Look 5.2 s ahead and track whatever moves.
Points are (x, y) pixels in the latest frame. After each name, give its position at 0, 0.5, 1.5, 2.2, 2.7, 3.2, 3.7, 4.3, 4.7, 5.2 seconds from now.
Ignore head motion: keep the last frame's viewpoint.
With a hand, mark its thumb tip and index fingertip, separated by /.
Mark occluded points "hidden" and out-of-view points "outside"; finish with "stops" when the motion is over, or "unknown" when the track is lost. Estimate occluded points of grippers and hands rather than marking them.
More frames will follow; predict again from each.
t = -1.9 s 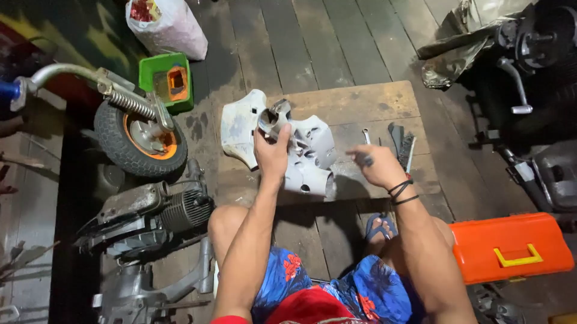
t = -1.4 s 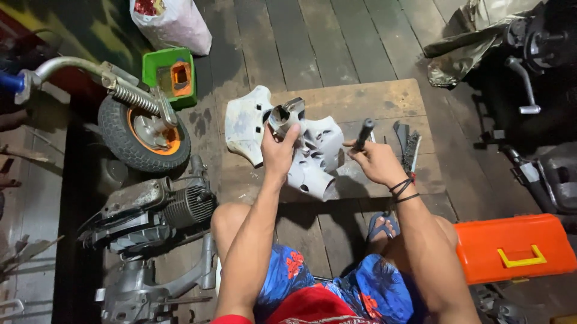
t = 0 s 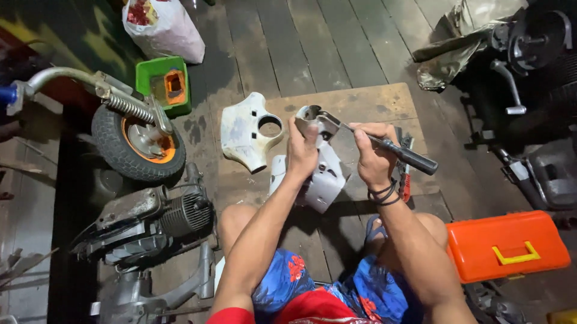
black-handled screwdriver: (389, 147) (378, 142) (378, 132) (376, 133) (377, 139) (374, 144) (373, 139) (376, 141) (374, 140) (371, 133)
right hand: (356, 128)/(362, 131) (342, 126)/(347, 129) (341, 128)/(343, 128) (339, 130)/(341, 129) (340, 132)/(343, 132) (335, 136)/(340, 135) (337, 131)/(338, 133) (339, 131)/(341, 135) (336, 132)/(338, 135) (332, 133)/(336, 137)

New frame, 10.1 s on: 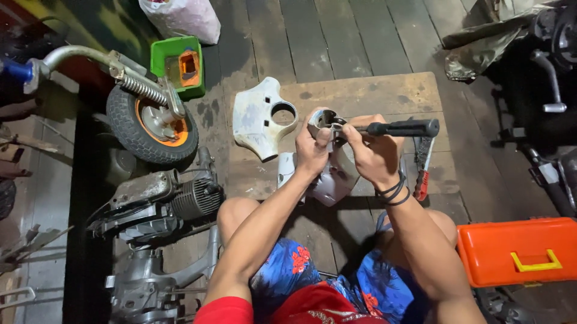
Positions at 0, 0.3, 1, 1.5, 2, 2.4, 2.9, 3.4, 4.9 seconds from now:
grey scooter handlebar housing: (332, 161) (332, 161) (333, 161) (333, 161) (333, 161) (325, 157) (324, 154) (321, 157) (322, 159)
black-handled screwdriver: (386, 129) (386, 131) (389, 135) (389, 134) (392, 143) (405, 140) (361, 134) (318, 128) (317, 132)
left hand: (333, 129)/(326, 109) (333, 128)/(325, 109) (335, 130)/(327, 109) (338, 130)/(327, 108) (333, 127)/(329, 109) (299, 118)/(306, 115) (305, 113)/(305, 106) (301, 114)/(301, 107) (299, 118)/(304, 112)
right hand: (345, 125)/(347, 131) (345, 127)/(345, 135) (348, 127)/(349, 133) (348, 127)/(349, 132) (352, 127)/(355, 132) (394, 128)/(395, 106) (341, 144)/(335, 117) (322, 138)/(318, 124) (324, 141)/(317, 130)

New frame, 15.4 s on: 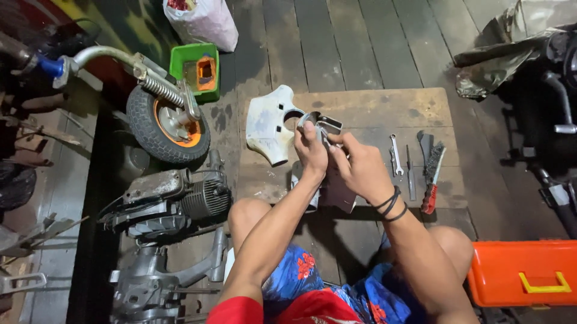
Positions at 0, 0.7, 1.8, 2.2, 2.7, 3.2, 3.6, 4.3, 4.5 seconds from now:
black-handled screwdriver: (327, 142) (326, 141) (326, 137) (327, 143) (329, 138) (329, 137) (353, 129) (383, 126) (378, 134)
left hand: (309, 126)/(313, 121) (308, 125)/(314, 122) (310, 122)/(314, 118) (314, 123)/(319, 120) (316, 125)/(322, 122) (318, 126)/(322, 122) (309, 124)/(317, 121) (278, 115)/(281, 116) (274, 113)/(276, 114)
right hand: (336, 148)/(332, 141) (334, 148)/(331, 142) (334, 142)/(331, 135) (334, 150)/(331, 141) (337, 145)/(333, 139) (333, 144)/(332, 137) (357, 134)/(356, 127) (386, 131)/(382, 128) (383, 138)/(378, 134)

